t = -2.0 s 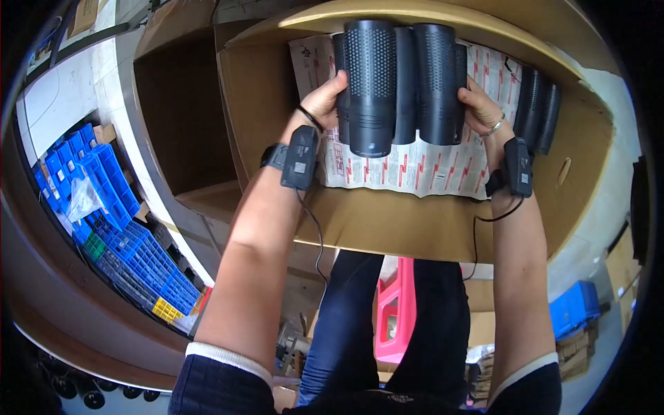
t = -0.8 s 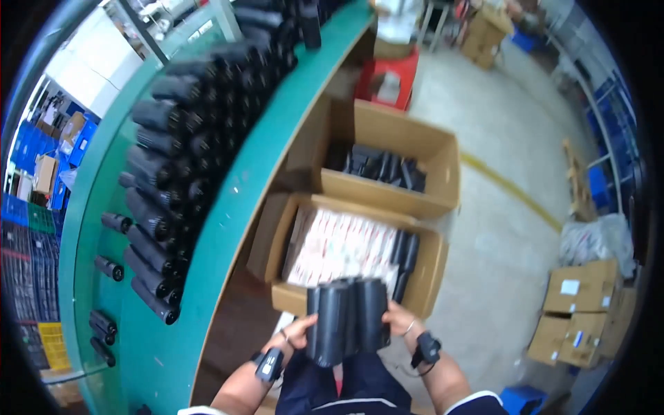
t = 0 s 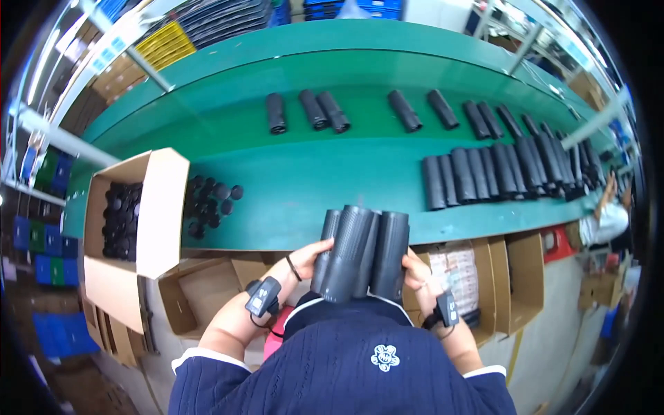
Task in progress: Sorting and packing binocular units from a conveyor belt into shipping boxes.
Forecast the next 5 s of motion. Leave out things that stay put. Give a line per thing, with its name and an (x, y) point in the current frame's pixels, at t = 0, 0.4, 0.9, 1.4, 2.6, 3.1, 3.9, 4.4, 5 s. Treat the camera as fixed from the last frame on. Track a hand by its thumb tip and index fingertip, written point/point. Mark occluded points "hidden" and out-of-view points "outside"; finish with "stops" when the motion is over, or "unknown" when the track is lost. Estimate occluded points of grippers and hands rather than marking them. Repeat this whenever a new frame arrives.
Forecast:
bunch of black tubes: (361, 254) (325, 187) (318, 184) (318, 185) hidden hidden hidden hidden hidden
black plastic tube: hidden hidden hidden (255, 187) (239, 178) (233, 178) (222, 188) (216, 176) (211, 173)
left hand: (331, 238)/(347, 245) (292, 179)/(308, 183) (273, 181)/(287, 183) (268, 188)/(263, 183) (263, 200)/(248, 177) (252, 200)/(243, 182) (261, 210)/(252, 183) (253, 190)/(246, 176) (239, 180)/(242, 172)
right hand: (405, 259)/(388, 236) (359, 179)/(347, 172) (347, 166)/(346, 159) (373, 174)/(382, 162) (377, 185)/(393, 152) (377, 165)/(396, 155) (263, 191)/(258, 184) (251, 177)/(248, 178) (248, 173)/(247, 173)

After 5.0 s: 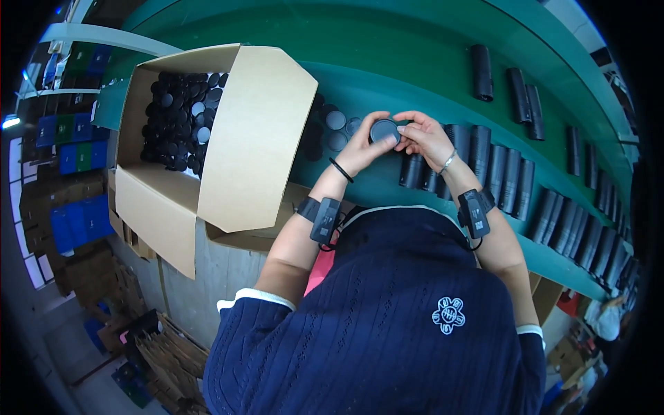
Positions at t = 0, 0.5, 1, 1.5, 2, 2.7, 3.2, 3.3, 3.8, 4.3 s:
black plastic tube: (385, 135) (393, 131) (447, 61) (480, 71) stops
black plastic tube: (412, 166) (412, 166) (408, 148) (408, 144) (406, 136) (378, 34) (396, 42) stops
black plastic tube: (432, 171) (432, 171) (432, 171) (432, 171) (432, 171) (432, 171) (437, 146) (437, 139) (420, 148) (412, 143)
left hand: (385, 130)/(389, 117) (354, 97)/(378, 93) (414, 151)/(407, 114) (414, 155)/(407, 127) (409, 156)/(400, 119) (410, 50)/(398, 39) (449, 149)/(436, 124) (443, 158)/(435, 124) (426, 162)/(423, 132) (421, 158)/(417, 127)
right hand: (401, 125)/(395, 122) (407, 169)/(403, 123) (450, 69)/(462, 58) (418, 131)/(414, 129) (424, 122)/(417, 117) (482, 183)/(478, 178) (457, 150)/(456, 133) (462, 143)/(457, 126) (436, 144)/(427, 132) (422, 138)/(420, 131)

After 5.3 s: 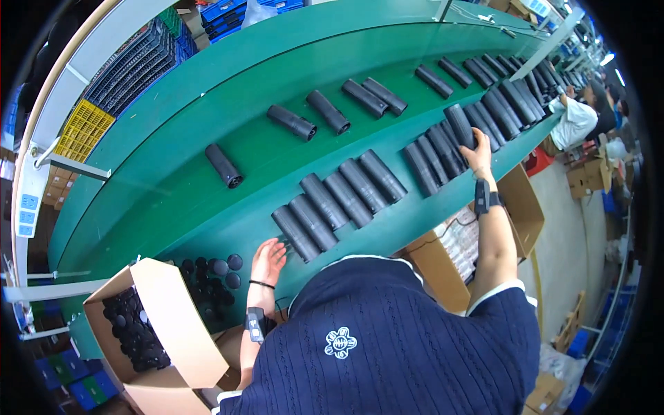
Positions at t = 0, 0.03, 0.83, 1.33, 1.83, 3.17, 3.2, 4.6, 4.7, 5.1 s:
black plastic tube: (461, 128) (462, 128) (433, 140) (463, 128) (441, 151) hidden hidden hidden hidden hidden
black plastic tube: (383, 175) (383, 175) (383, 175) (383, 175) (377, 167) (306, 219) (307, 218) hidden hidden hidden
black plastic tube: (363, 186) (363, 186) (363, 186) (363, 186) (363, 186) (363, 186) (363, 186) (355, 180) (363, 182) (315, 216)
right hand: (465, 149)/(474, 130) (462, 149)/(472, 130) (451, 156)/(450, 133) (471, 144)/(477, 127) (381, 182)/(386, 159) (326, 220)/(315, 193) (326, 230)/(315, 193) (361, 202)/(370, 174) (363, 193)/(372, 169) (344, 208)/(332, 187)

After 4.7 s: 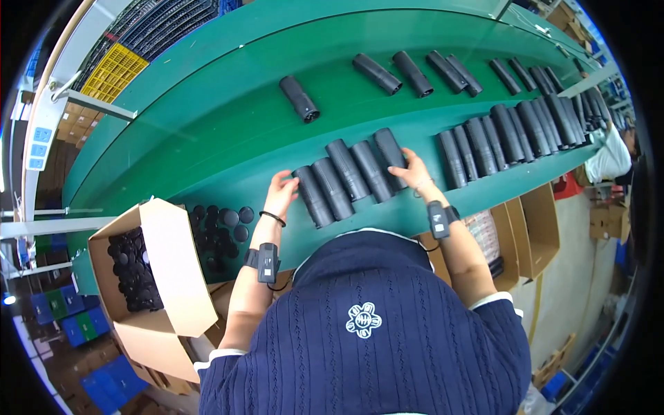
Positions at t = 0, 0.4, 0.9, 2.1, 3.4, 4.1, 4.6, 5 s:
black plastic tube: (392, 158) (345, 176) (338, 188) (287, 212) (289, 203) (300, 105) (307, 105) (307, 105)
black plastic tube: (313, 197) (313, 197) (313, 197) (313, 197) (313, 197) (294, 196) (288, 202) (270, 198)
left hand: (299, 180)/(291, 172) (351, 199)/(345, 159) (349, 213)/(331, 171) (294, 222)/(274, 202) (264, 208)/(256, 190) (303, 201)/(289, 177) (301, 209)/(287, 188) (288, 205)/(272, 184)
right hand: (390, 169)/(404, 147) (368, 178)/(359, 154) (350, 179)/(336, 168) (288, 209)/(272, 201) (298, 234)/(281, 195) (298, 124)/(297, 102) (290, 192)/(289, 187) (300, 136)/(300, 128)

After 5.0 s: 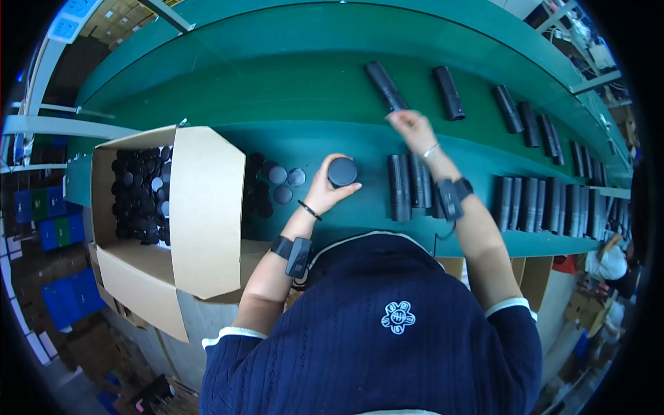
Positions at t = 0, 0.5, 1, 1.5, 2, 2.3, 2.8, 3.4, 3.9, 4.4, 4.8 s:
black plastic tube: (449, 92) (489, 111) (566, 211) (543, 205) (553, 201) (591, 218) (594, 213) hidden hidden hidden hidden
black plastic tube: (341, 173) (348, 176) (352, 172) (351, 179) (353, 179) (354, 178) (363, 189) (384, 185) (379, 191) (338, 87) (347, 71)
left hand: (360, 189)/(349, 159) (354, 188)/(343, 163) (352, 179)/(340, 155) (352, 184)/(338, 158) (352, 182)/(340, 158) (354, 181)/(340, 157) (361, 191)/(347, 164) (394, 191)/(383, 162) (390, 200)/(377, 167) (353, 96)/(324, 84) (368, 99)/(360, 84)
right hand: (390, 122)/(391, 112) (480, 138)/(493, 131) (540, 228)/(559, 218) (528, 220)/(545, 203) (543, 226)/(561, 217) (582, 235)/(594, 235) (538, 177)/(539, 170) (391, 171)/(383, 166) (392, 168)/(381, 163) (459, 180)/(453, 175) (438, 195)/(446, 182)

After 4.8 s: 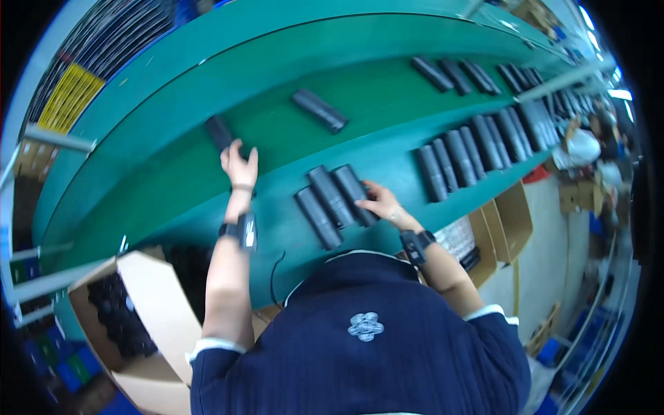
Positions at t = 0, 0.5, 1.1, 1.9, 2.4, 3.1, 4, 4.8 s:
black plastic tube: (222, 137) (244, 140) stops
black plastic tube: (356, 194) (295, 227) (287, 240) (230, 164) (213, 141) (222, 139) stops
black plastic tube: (319, 218) (319, 218) (319, 218) (319, 218) (319, 218) (303, 229) (281, 221) (177, 158)
left hand: (254, 150)/(240, 140) (313, 241)/(292, 209) (308, 248)/(291, 222) (233, 153)/(218, 152) (216, 138)/(197, 132) (314, 244)/(298, 214) (289, 225)/(274, 204) (192, 160)/(165, 159)
right hand: (360, 202)/(363, 184) (316, 211)/(303, 205) (299, 231)/(290, 227) (364, 186)/(356, 188) (361, 191)/(356, 191) (310, 217)/(299, 210) (289, 212)/(279, 208) (333, 204)/(346, 174)

